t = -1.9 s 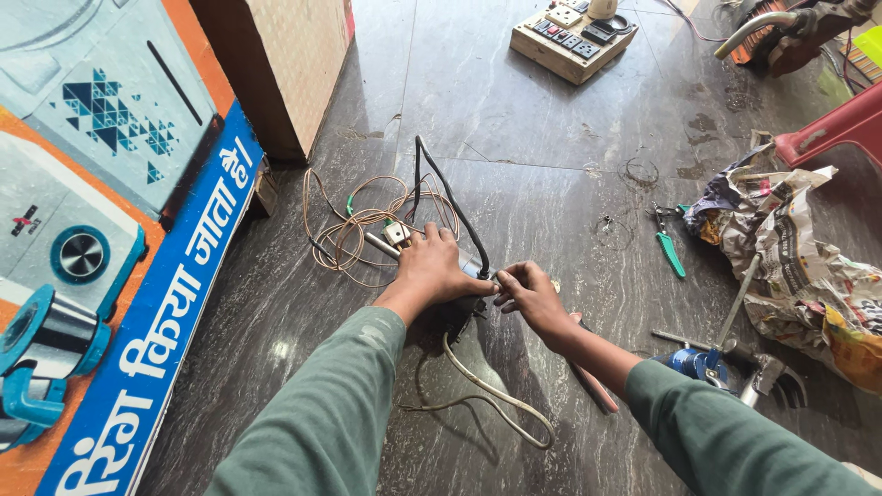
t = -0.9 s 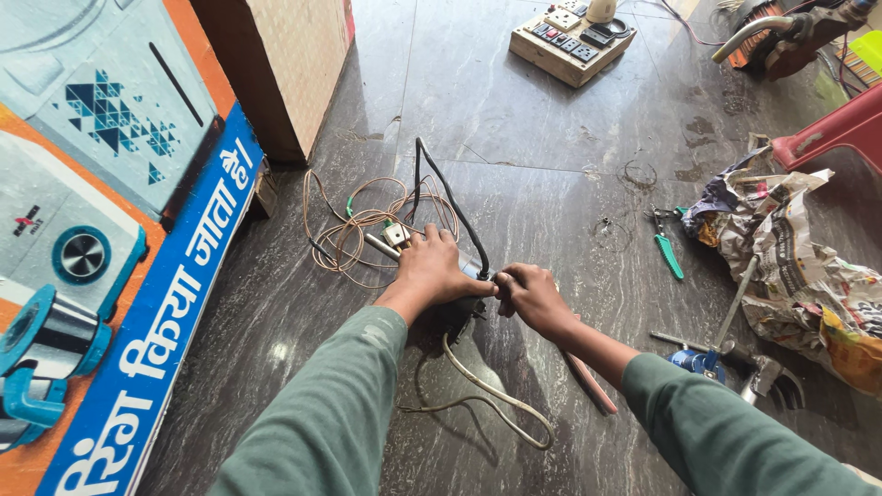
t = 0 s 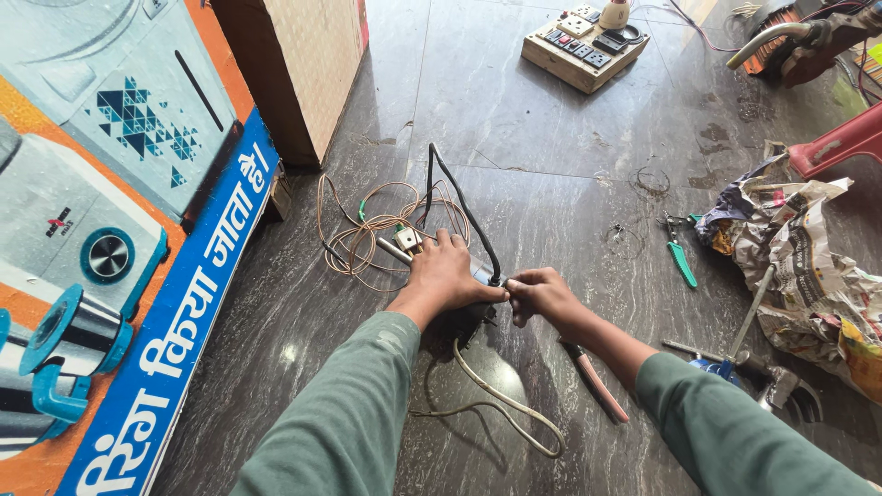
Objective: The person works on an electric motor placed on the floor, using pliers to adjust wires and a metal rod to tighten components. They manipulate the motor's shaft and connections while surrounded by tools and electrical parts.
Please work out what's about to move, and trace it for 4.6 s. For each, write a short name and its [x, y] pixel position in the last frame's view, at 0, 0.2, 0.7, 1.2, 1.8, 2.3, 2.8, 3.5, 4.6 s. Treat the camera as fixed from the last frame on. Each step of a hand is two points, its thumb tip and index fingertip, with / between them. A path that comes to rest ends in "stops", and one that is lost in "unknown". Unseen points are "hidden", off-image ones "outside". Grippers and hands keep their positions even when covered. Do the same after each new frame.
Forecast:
pink-handled pliers: [587, 368] [587, 368] [587, 368] [578, 355] [583, 359] [585, 328] [576, 324] [577, 324] [569, 345]
right hand: [509, 281]/[505, 295] [510, 280]/[504, 293] [509, 320]/[517, 312] [552, 355]/[564, 326] [560, 362]/[546, 350] [601, 355]/[592, 337] [600, 351]/[586, 323] [601, 349]/[588, 327] [581, 378]/[556, 360]

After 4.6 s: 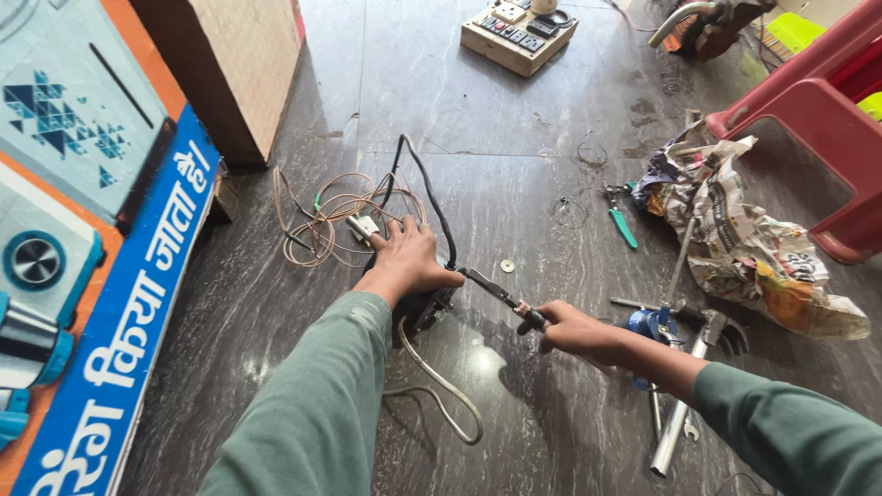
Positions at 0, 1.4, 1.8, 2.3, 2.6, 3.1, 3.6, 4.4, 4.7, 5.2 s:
black electric motor: [419, 287] [448, 226] stops
pink-handled pliers: [528, 314] [559, 329] stops
metal T-handle wrench: [652, 365] [652, 365] [646, 350] [716, 392] [679, 389] [733, 275] [606, 246] [613, 231] stops
small metal socket: hidden hidden hidden hidden hidden hidden hidden [514, 229] [496, 226] [502, 231]
left hand: [458, 287]/[420, 241] [586, 306]/[591, 301] [575, 325]/[579, 313] [572, 299]/[570, 295] [563, 296]/[558, 292] [608, 234]/[618, 245] [567, 197]/[574, 215] [525, 220]/[522, 220] [503, 220]/[501, 216] [507, 219]/[508, 220]
right hand: [545, 348]/[521, 334] [624, 362]/[625, 360] [598, 356]/[616, 363] [646, 349]/[653, 357] [605, 338]/[624, 355] [686, 216]/[678, 237] [590, 180]/[587, 189] [654, 188]/[632, 206] [695, 189]/[671, 206] [700, 192]/[673, 209]

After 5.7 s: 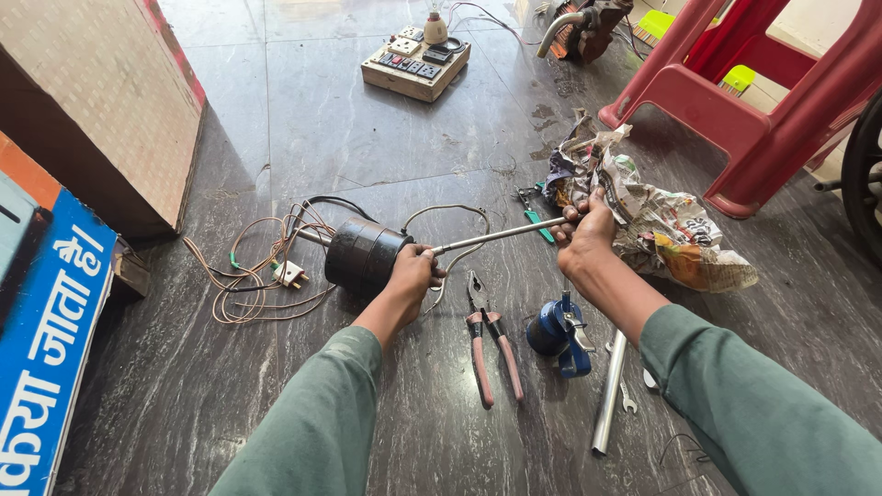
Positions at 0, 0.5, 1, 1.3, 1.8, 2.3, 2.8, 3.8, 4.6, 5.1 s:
metal T-handle wrench: [518, 230] [519, 227] [502, 230] [520, 216] [508, 220] [511, 223] [506, 231] [508, 225] [449, 316] [437, 300]
small metal socket: [429, 254] [432, 244] [469, 267] [441, 276] [434, 271] [443, 277] [442, 286] [445, 277] hidden hidden
left hand: [434, 242]/[439, 243] [436, 230]/[437, 233] [475, 264]/[477, 260] [456, 272]/[463, 263] [448, 278]/[440, 265] [454, 282]/[445, 270] [456, 285]/[439, 273] [454, 283]/[446, 273] [439, 360]/[441, 349] [429, 363]/[443, 346]
right hand: [603, 180]/[585, 200] [599, 181]/[593, 202] [567, 179]/[566, 193] [587, 158]/[583, 177] [563, 155]/[559, 178] [563, 153]/[560, 177] [551, 164]/[547, 182] [550, 166]/[545, 182] [450, 275]/[452, 298] [432, 286]/[440, 295]

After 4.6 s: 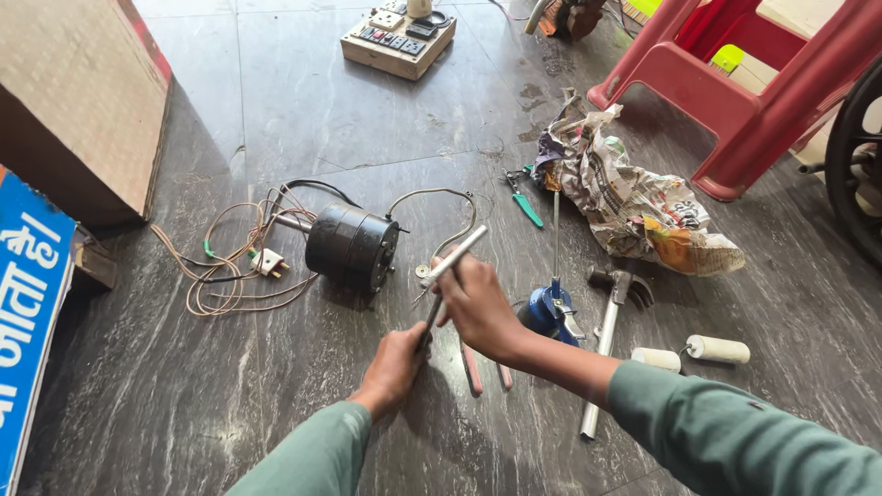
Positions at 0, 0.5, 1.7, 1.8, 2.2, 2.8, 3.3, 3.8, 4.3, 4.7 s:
black electric motor: [350, 248] [350, 248] [359, 239] [360, 241] [357, 235] [352, 217] [350, 217] [348, 220] stops
metal T-handle wrench: [437, 303] [424, 287] [495, 289] [490, 293] [471, 273] [459, 273] [451, 273] [450, 270] [454, 267] [455, 251]
small metal socket: hidden hidden [439, 296] [436, 277] [397, 238] [385, 231] [380, 231] stops
left hand: [427, 347]/[428, 336] [417, 350]/[431, 333] [392, 259]/[329, 207] [395, 265]/[329, 211] [393, 253]/[312, 205] [385, 237]/[318, 180] [379, 244]/[317, 186] [377, 244]/[310, 192] [376, 247]/[304, 201] [377, 240]/[294, 209]
right hand: [437, 261]/[440, 285] [419, 273]/[427, 282] [503, 263]/[504, 277] [506, 299]/[510, 297] [507, 290]/[496, 289] [497, 289]/[487, 294] [483, 291]/[478, 286] [492, 268]/[486, 281] [517, 279]/[523, 264] [524, 254]/[523, 240]

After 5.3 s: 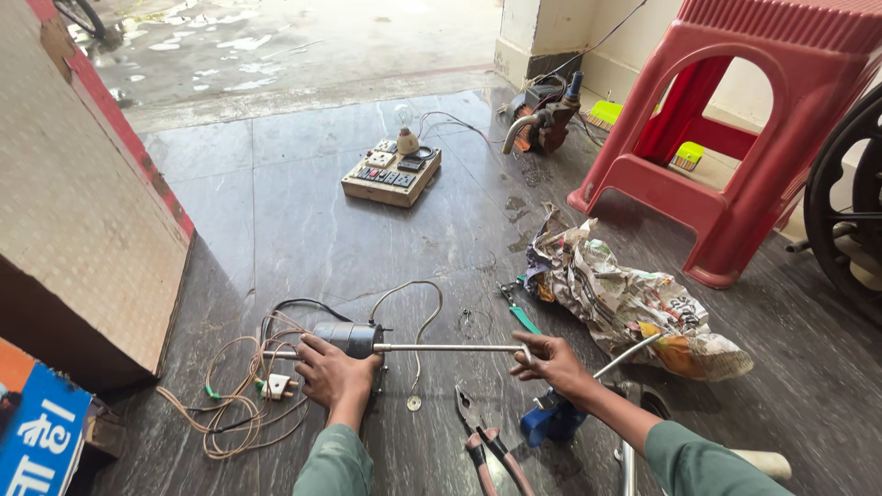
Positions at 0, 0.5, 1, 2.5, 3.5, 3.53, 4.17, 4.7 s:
metal T-handle wrench: [460, 347] [461, 341] [462, 340] [462, 343] [470, 373] [471, 374] [466, 367] [477, 361]
small metal socket: [380, 347] [382, 346] [383, 348] [385, 353] [385, 377] [386, 379] [386, 359] [390, 353]
left hand: [378, 358]/[299, 338] [383, 358]/[302, 338] [384, 359]/[302, 339] [388, 360]/[301, 350] [385, 384]/[291, 370] [386, 383]/[290, 372] [382, 365]/[302, 350] [398, 375]/[304, 338]
right hand: [516, 352]/[510, 330] [516, 316]/[523, 357] [529, 330]/[527, 315] [526, 320]/[521, 335] [535, 365]/[516, 340] [535, 364]/[517, 339] [505, 385]/[533, 387] [548, 350]/[547, 335]

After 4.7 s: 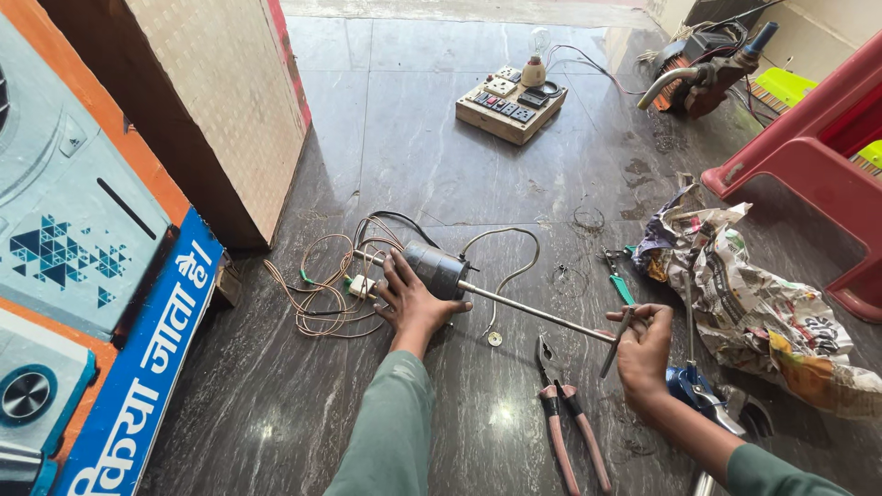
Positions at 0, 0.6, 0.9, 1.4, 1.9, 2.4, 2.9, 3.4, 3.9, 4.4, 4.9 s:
metal T-handle wrench: [549, 317] [544, 325] [545, 323] [541, 325] [532, 324] [533, 321] [565, 356] [544, 354] [537, 364] [527, 365] [514, 377]
small metal socket: [464, 285] [465, 281] [463, 283] [464, 283] [460, 290] [466, 284] [479, 338] [462, 330] [453, 342] [444, 339] [441, 336]
left hand: [467, 308]/[389, 249] [454, 304]/[398, 241] [454, 305]/[398, 241] [454, 307]/[397, 242] [459, 312]/[378, 263] [456, 310]/[387, 262] [450, 316]/[381, 258] [452, 321]/[366, 265] [447, 323]/[367, 274] [445, 324]/[370, 279] [446, 323]/[370, 281]
right hand: [628, 328]/[632, 313] [591, 346]/[623, 308] [589, 342]/[615, 326] [572, 351]/[589, 359] [576, 344]/[576, 335] [577, 338]/[591, 354] [601, 348]/[608, 369] [580, 368]/[578, 376] [575, 375]/[578, 387] [567, 379]/[570, 390] [561, 392]/[551, 399]

